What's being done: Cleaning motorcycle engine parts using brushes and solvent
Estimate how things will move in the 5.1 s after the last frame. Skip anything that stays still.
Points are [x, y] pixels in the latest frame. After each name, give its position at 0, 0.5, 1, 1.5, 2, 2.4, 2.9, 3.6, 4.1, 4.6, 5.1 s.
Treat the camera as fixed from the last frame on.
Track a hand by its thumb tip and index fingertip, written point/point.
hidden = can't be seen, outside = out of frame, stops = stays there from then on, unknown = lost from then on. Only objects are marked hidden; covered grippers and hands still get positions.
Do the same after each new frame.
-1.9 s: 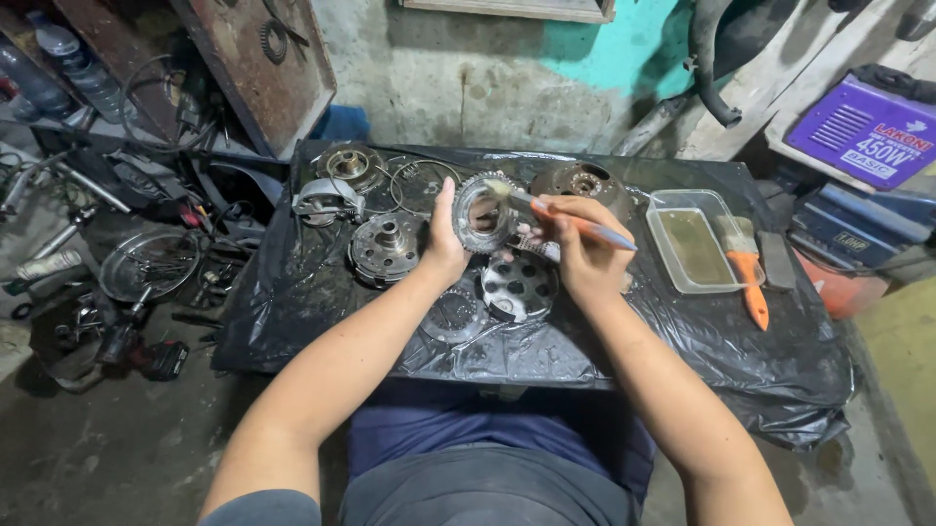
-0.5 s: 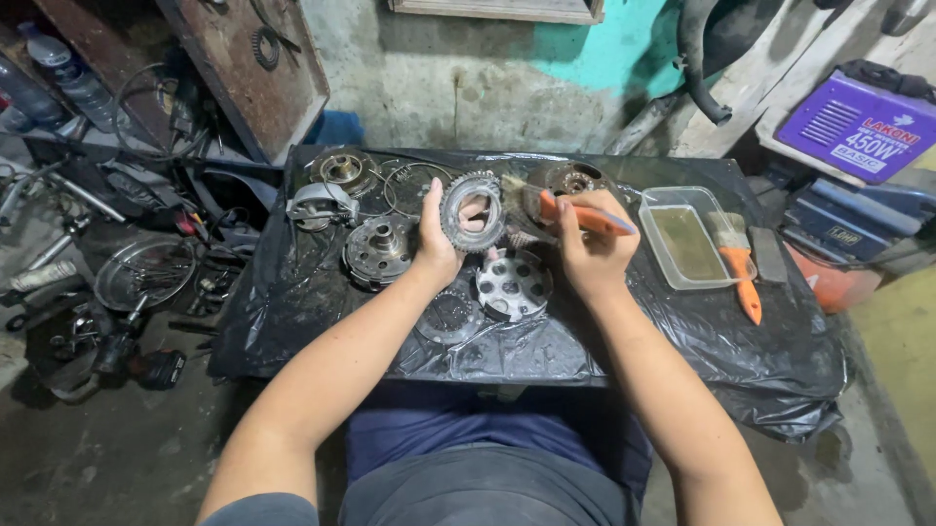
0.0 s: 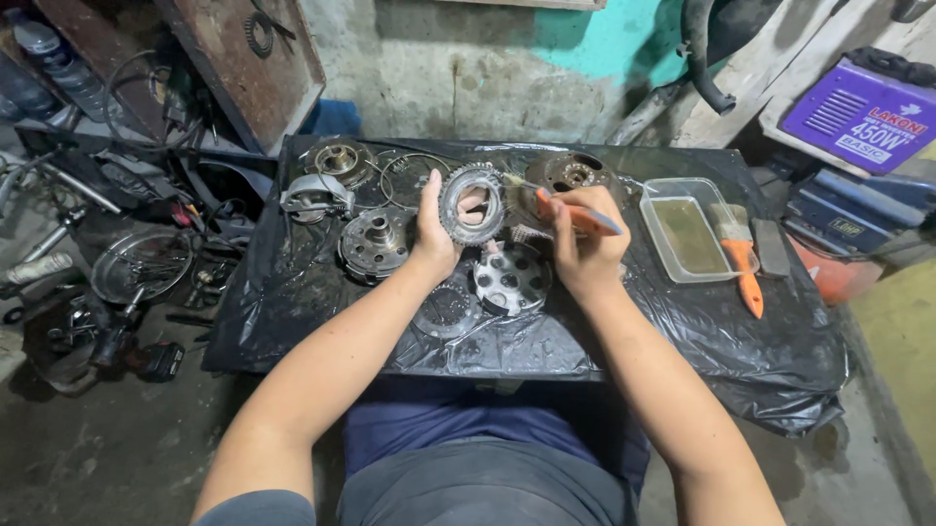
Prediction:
orange-handled paintbrush: [563, 209] [557, 203] [551, 196] [522, 236] [520, 233] [529, 211] [536, 204] [586, 207] [566, 222] stops
wooden wire brush: [563, 247] [563, 247] [563, 247] [563, 247] [563, 247] [563, 247] [563, 247] [563, 247] [569, 230] [567, 163] [499, 182]
left hand: [434, 165]/[484, 177] [437, 166]/[487, 175] [442, 165]/[490, 178] [439, 166]/[475, 177] [434, 173]/[475, 181] [448, 167]/[488, 175] [455, 174]/[487, 185] [449, 166]/[501, 175] [443, 168]/[502, 175] [442, 172]/[511, 185] [443, 181]/[507, 193]
right hand: [558, 201]/[557, 205] [556, 199]/[555, 201] [549, 195]/[548, 192] [519, 227]/[518, 232] [515, 222]/[518, 230] [521, 211]/[525, 206] [528, 199]/[532, 204] [587, 217]/[616, 228] [592, 253]/[600, 242] [649, 171]/[627, 179] [547, 152]/[561, 173]

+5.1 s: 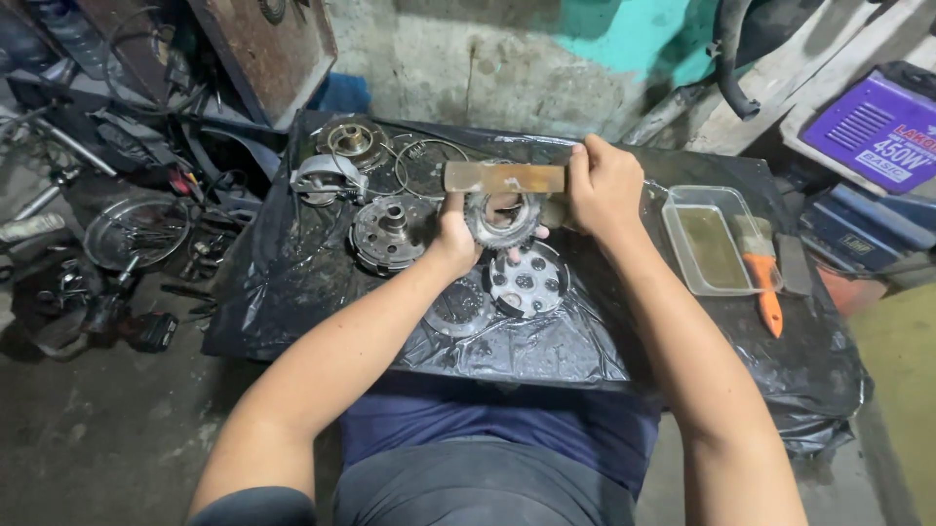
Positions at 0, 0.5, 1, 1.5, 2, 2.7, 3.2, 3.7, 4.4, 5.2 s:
wooden wire brush: [526, 178] [547, 174] [510, 183] [559, 204] [549, 211] [579, 202] [515, 197] [541, 191] [526, 219] [523, 197]
left hand: [464, 172]/[530, 189] [472, 163]/[527, 179] [470, 168]/[526, 186] [460, 167]/[494, 168] [478, 162]/[537, 162] [472, 166]/[530, 159] [491, 189]/[509, 170] [468, 192]/[497, 195] [487, 162]/[537, 172] [490, 170]/[533, 168]
right hand: [575, 148]/[587, 171] [605, 154]/[610, 171] [575, 156]/[579, 173] [620, 163]/[622, 178] [603, 170]/[613, 179] [633, 171]/[644, 182] [585, 170]/[591, 186] [611, 168]/[611, 186] [586, 175]/[592, 193] [593, 167]/[596, 186]

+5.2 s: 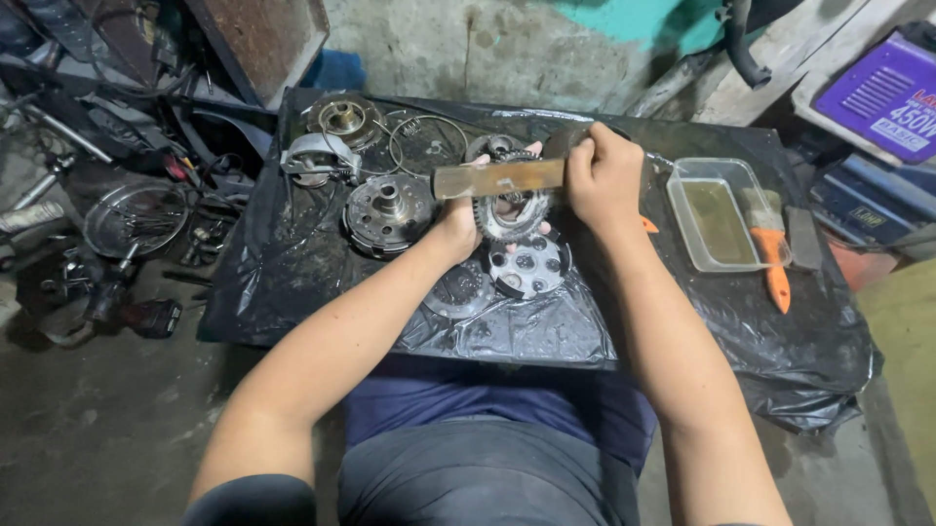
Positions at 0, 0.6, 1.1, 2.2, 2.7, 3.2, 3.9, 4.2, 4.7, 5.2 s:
toothed metal ring gear: [510, 197] [507, 198] [509, 198] [512, 208] [514, 211] [512, 199] [482, 167] [489, 181] [498, 186] [498, 184]
wooden wire brush: [518, 175] [529, 166] [552, 177] [504, 199] [509, 217] [529, 199] [504, 206] [545, 160] [514, 166] [474, 193]
left hand: [482, 146]/[527, 144] [480, 153]/[517, 172] [480, 157]/[508, 177] [482, 161]/[501, 181] [483, 171]/[494, 170] [466, 147]/[536, 146] [424, 114]/[503, 117] [423, 133]/[507, 124] [452, 147]/[490, 171] [467, 141]/[508, 146]
right hand: [590, 143]/[593, 163] [594, 145]/[594, 159] [620, 143]/[622, 155] [576, 153]/[582, 170] [575, 159]/[591, 176] [602, 150]/[613, 170] [572, 159]/[584, 176] [614, 142]/[619, 162] [593, 143]/[598, 163] [551, 159]/[558, 175]

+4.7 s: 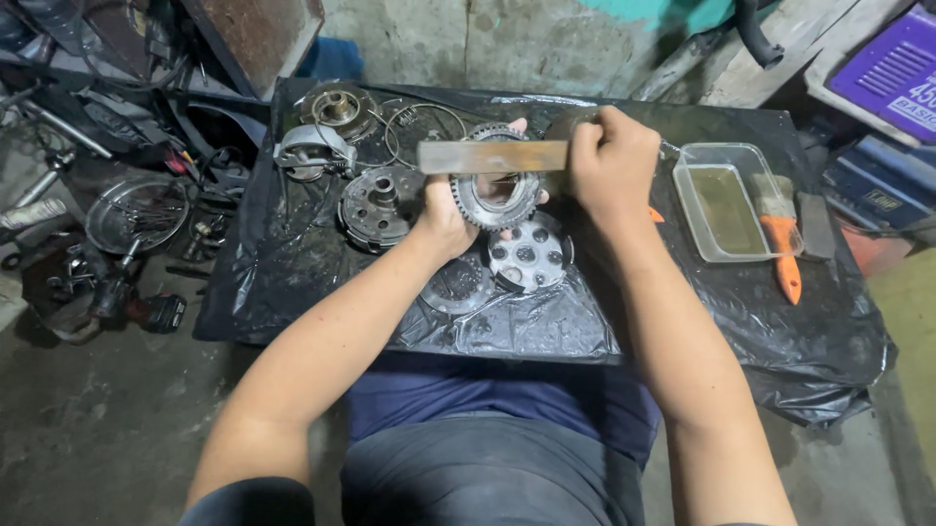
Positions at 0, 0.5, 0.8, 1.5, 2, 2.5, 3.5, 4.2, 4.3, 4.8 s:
toothed metal ring gear: [494, 178] [494, 176] [491, 175] [479, 166] [494, 177] [474, 159] [493, 173] stops
wooden wire brush: [512, 156] [470, 185] [480, 169] [537, 159] [527, 149] [465, 200] [547, 164] [527, 165] [514, 156] [540, 156]
left hand: [446, 139]/[486, 163] [461, 132]/[505, 135] [436, 143]/[473, 143] [442, 131]/[488, 114] [455, 133]/[493, 136] [429, 110]/[470, 124] [454, 133]/[488, 135] [446, 145]/[478, 149] [456, 140]/[489, 148] [461, 132]/[491, 144]
right hand: [593, 131]/[599, 152] [549, 149]/[557, 165] [564, 137]/[570, 159] [613, 134]/[616, 153] [606, 127]/[611, 149] [541, 159]/[551, 175] [614, 132]/[615, 146] [601, 127]/[601, 146] [590, 127]/[589, 145] [614, 118]/[616, 145]

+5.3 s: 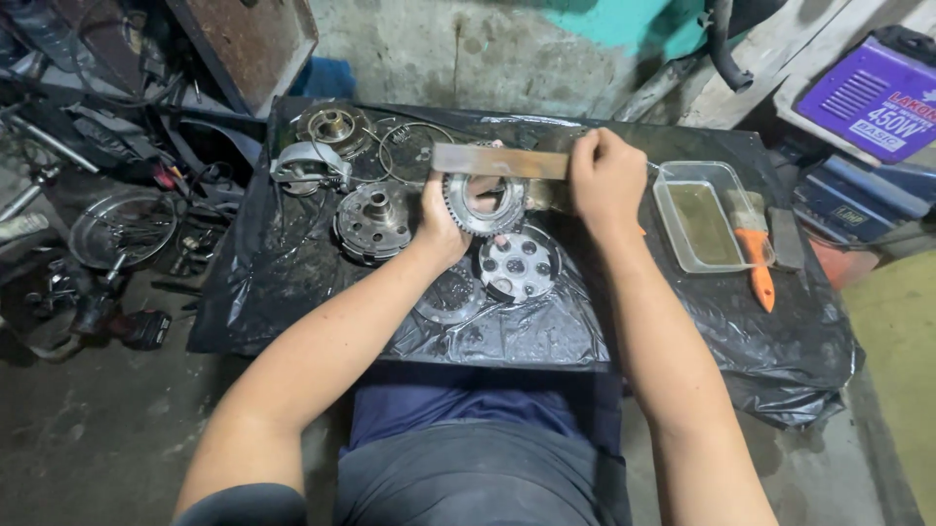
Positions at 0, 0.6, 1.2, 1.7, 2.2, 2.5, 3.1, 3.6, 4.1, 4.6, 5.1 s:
toothed metal ring gear: [484, 191] [479, 185] [471, 176] [480, 186] [491, 196] [485, 196] [484, 190] [474, 183] [466, 175] [486, 191] [473, 184]
wooden wire brush: [519, 164] [473, 199] [507, 209] [501, 211] [525, 186] [538, 161] [536, 171] [495, 203] [499, 211] [503, 171] [523, 171]
left hand: [444, 160]/[472, 166] [437, 152]/[471, 167] [429, 139]/[477, 143] [439, 143]/[478, 159] [456, 155]/[490, 159] [447, 160]/[477, 164] [440, 152]/[476, 163] [425, 152]/[454, 163] [426, 137]/[466, 144] [443, 165]/[469, 162] [428, 151]/[458, 151]
right hand: [590, 136]/[589, 162] [542, 158]/[552, 182] [570, 159]/[583, 184] [561, 165]/[568, 184] [596, 145]/[599, 174] [609, 140]/[606, 168] [608, 138]/[603, 164] [562, 157]/[568, 183] [563, 161]/[571, 185] [578, 146]/[572, 176] [597, 138]/[594, 172]

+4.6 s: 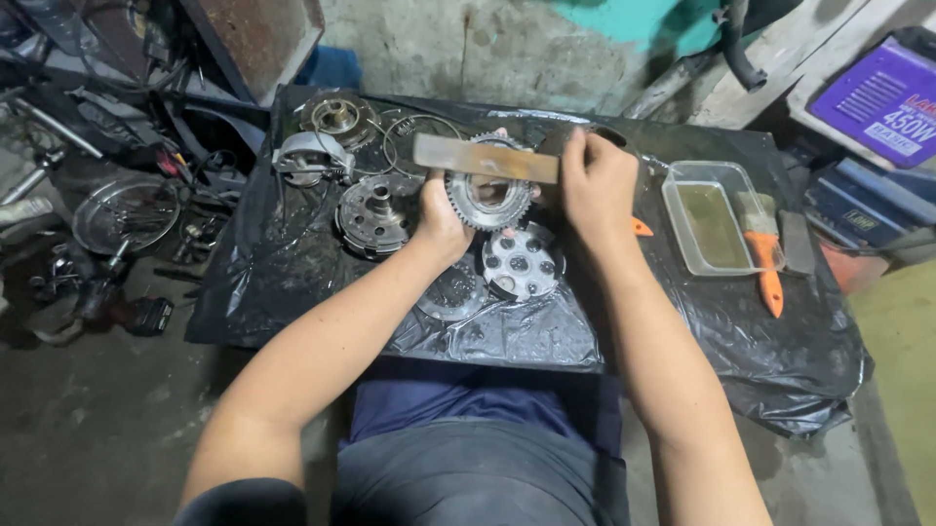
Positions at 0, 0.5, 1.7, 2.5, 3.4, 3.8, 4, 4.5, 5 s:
toothed metal ring gear: [488, 183] [475, 175] [460, 161] [461, 164] [484, 176] [474, 168] [486, 178] [458, 163] [481, 180]
wooden wire brush: [506, 162] [526, 163] [536, 176] [507, 181] [493, 179] [528, 164] [502, 168] [600, 133] [574, 156]
left hand: [444, 155]/[471, 152] [429, 140]/[460, 141] [410, 122]/[459, 131] [403, 141]/[441, 141] [425, 147]/[457, 158] [427, 142]/[450, 137] [443, 146]/[467, 143] [406, 125]/[462, 119] [439, 124]/[489, 141]
right hand: [583, 137]/[576, 168] [602, 130]/[598, 165] [606, 135]/[601, 168] [575, 145]/[573, 173] [571, 138]/[565, 168] [606, 132]/[599, 164] [580, 129]/[581, 166] [653, 129]/[661, 170] [612, 180]/[635, 192]

